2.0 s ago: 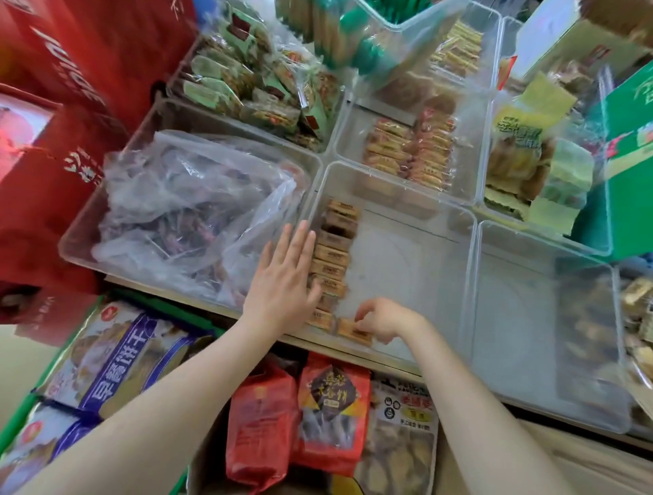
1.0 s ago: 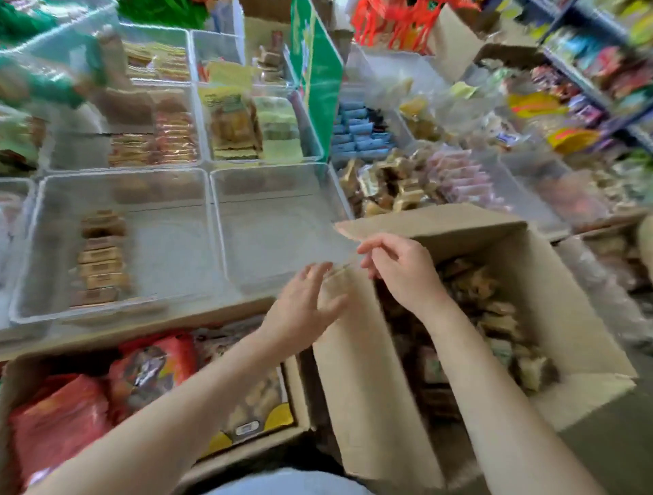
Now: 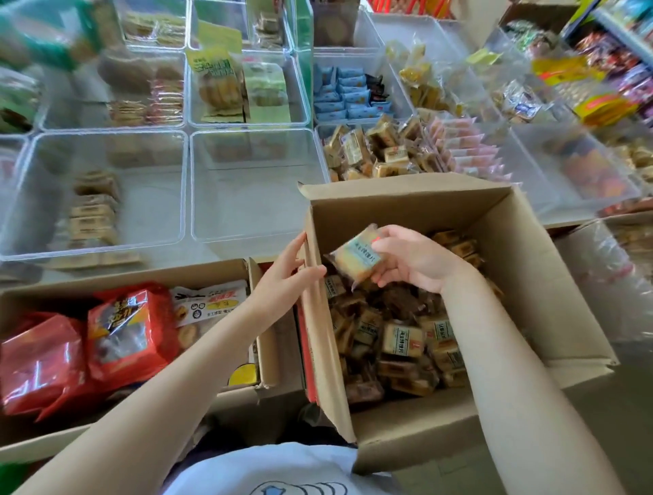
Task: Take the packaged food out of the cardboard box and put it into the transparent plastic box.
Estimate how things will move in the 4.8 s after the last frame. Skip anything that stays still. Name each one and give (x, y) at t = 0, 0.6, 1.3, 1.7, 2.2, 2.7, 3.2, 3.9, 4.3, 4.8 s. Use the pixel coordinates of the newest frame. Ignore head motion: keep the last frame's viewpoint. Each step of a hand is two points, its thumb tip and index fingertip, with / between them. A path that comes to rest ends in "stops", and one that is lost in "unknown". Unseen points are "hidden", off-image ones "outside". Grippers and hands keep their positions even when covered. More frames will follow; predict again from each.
wrapped golden cake packet: (358, 255) (134, 198) (122, 243) stops
wrapped golden cake packet: hidden hidden hidden hidden hidden hidden (356, 199) (127, 209) (121, 232) (125, 230)
large cardboard box with flaps: (439, 306) (430, 292) (430, 292) (430, 292) (430, 292) (411, 305) (427, 289) stops
left hand: (325, 265)/(312, 231) (81, 236)/(66, 217) (65, 239)/(63, 217) (56, 239)/(55, 226) (353, 275)/(363, 270) (388, 302)/(384, 285) (254, 250)/(257, 240) (45, 225)/(28, 196) (48, 228)/(35, 199) (45, 229)/(28, 201)
right hand: (368, 244)/(365, 245) (143, 205)/(154, 194) (120, 243)/(127, 238) (108, 221)/(111, 214) (394, 236)/(380, 235) (399, 344)/(393, 336) (359, 212)/(346, 199) (136, 213)/(133, 203) (117, 224)/(126, 228) (95, 211)/(101, 216)

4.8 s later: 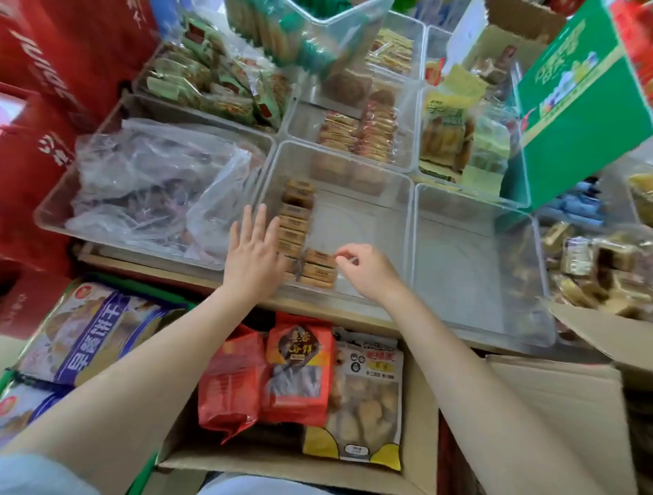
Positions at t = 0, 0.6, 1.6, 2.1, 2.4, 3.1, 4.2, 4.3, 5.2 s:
wrapped golden cake packet: hidden hidden outside (372, 267) (346, 239) (324, 248) stops
wrapped brown cake packet: hidden hidden hidden hidden hidden hidden (582, 387) (569, 380) (575, 338)
large cardboard box with flaps: (582, 418) (570, 454) (578, 429) (578, 429) (578, 429) (578, 429) (566, 444) (570, 448) (593, 431)
left hand: (284, 252)/(275, 216) outside (607, 426)/(575, 360) (306, 251)/(288, 217) (300, 253)/(283, 213) (294, 252)/(284, 217) outside/(652, 394) outside (622, 365)/(605, 337)
right hand: (340, 254)/(334, 255) outside/(647, 414) outside (377, 264)/(378, 263) (347, 237)/(353, 234) (328, 243)/(330, 238) (598, 401)/(614, 396) (580, 394)/(598, 390) outside/(599, 375)

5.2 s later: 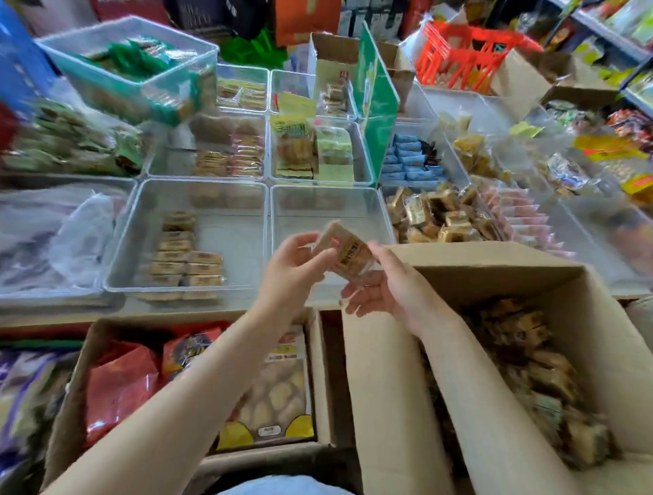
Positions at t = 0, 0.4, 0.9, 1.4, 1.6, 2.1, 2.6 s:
wrapped brown cake packet: (345, 252) (220, 253) (210, 247) (202, 250) stops
left hand: (338, 251)/(328, 237) (185, 239)/(186, 223) (152, 263)/(147, 244) (153, 262)/(148, 243) (152, 265)/(145, 247) (394, 323)/(382, 285) (418, 339)/(411, 289)
right hand: (370, 243)/(344, 268) (213, 259)/(211, 243) (209, 241)/(204, 238) (179, 264)/(193, 246) (187, 250)/(191, 250) (425, 281)/(415, 292) (402, 386)/(386, 362)

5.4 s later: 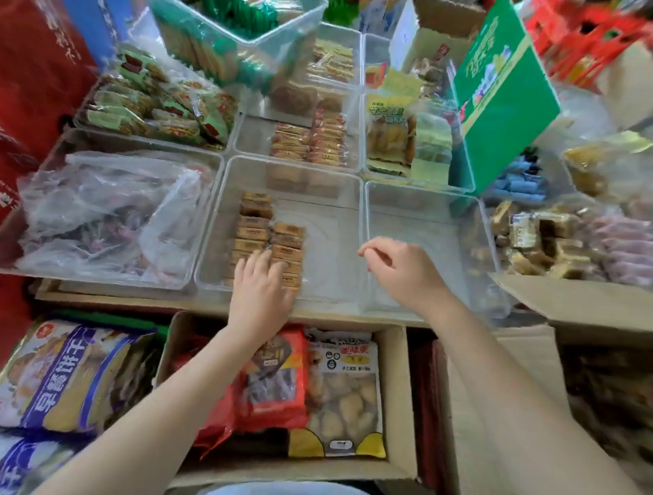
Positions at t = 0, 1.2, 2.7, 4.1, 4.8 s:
wrapped brown cake packet: hidden (505, 383) (290, 219) stops
large cardboard box with flaps: (576, 393) outside (475, 307) outside outside
left hand: (283, 291)/(280, 268) (597, 424)/(544, 362) (246, 256)/(233, 224) (596, 384)/(587, 325) (582, 380)/(591, 325)
right hand: (370, 250)/(359, 255) (511, 402)/(516, 391) (293, 220)/(291, 211) (548, 377)/(540, 364) (500, 375)/(509, 348)

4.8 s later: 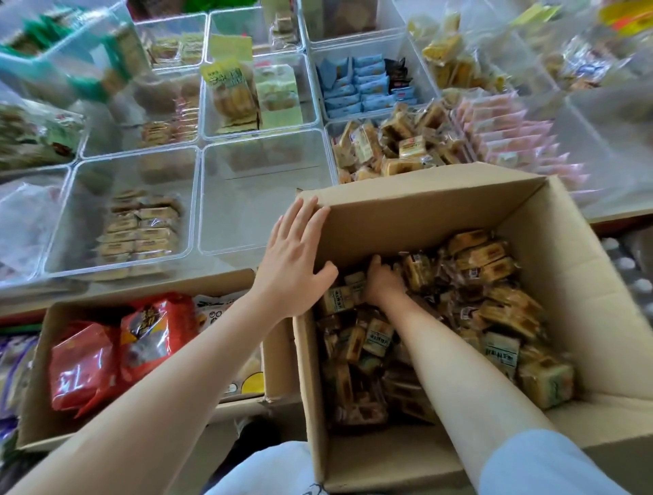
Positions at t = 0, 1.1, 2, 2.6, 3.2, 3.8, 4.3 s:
wrapped brown cake packet: hidden (135, 188) (154, 193) stops
wrapped golden cake packet: hidden hidden hidden hidden hidden (339, 303) (241, 186)
large cardboard box with flaps: (459, 322) (266, 244) (266, 244) (266, 244) (449, 320) (457, 317) (477, 305)
left hand: (331, 257)/(326, 203) (86, 244)/(70, 220) (87, 246)/(78, 224) (148, 256)/(141, 228) (311, 286)/(294, 242) (310, 283)/(293, 241) (192, 238)/(190, 221)
right hand: (364, 288)/(377, 261) (131, 173)/(126, 195) (158, 188)/(166, 186) (156, 197)/(151, 208) (345, 273)/(346, 276) (339, 303)/(340, 297) (219, 175)/(240, 196)

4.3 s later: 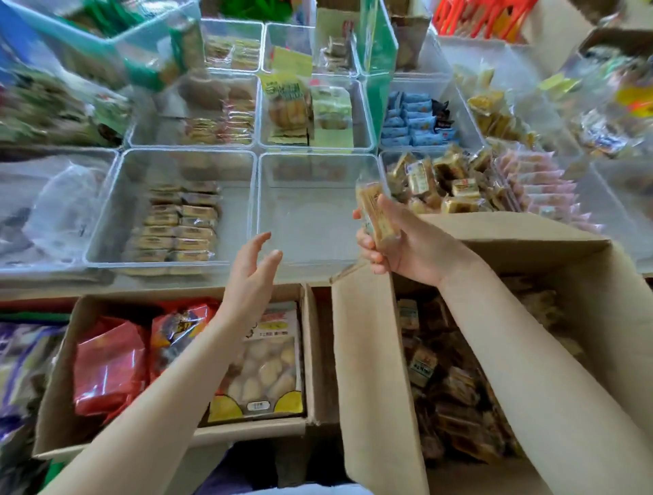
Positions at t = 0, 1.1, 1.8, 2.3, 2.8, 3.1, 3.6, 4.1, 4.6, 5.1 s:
wrapped golden cake packet: (375, 214) (225, 265) stops
wrapped golden cake packet: hidden hidden hidden hidden (424, 324) (416, 260) (216, 226) (218, 251) (226, 254) (226, 254)
large cardboard box with flaps: (500, 352) (500, 352) (500, 352) (489, 349) (489, 347) (492, 335) stops
left hand: (279, 250)/(271, 232) (162, 255)/(166, 247) (339, 296)/(332, 272) (419, 320)/(387, 271) (419, 317)/(388, 269) (330, 262)/(317, 242) (174, 252)/(173, 243) (169, 256)/(175, 257) (164, 252)/(175, 253) (342, 294)/(335, 266)
right hand: (373, 204)/(356, 220) (224, 263)/(229, 265) (375, 231)/(382, 248) (407, 346)/(395, 333) (428, 320)/(419, 314) (423, 245)/(388, 237) (224, 229)/(220, 212) (217, 251)/(219, 251) (209, 232)/(213, 230) (386, 234)/(374, 243)

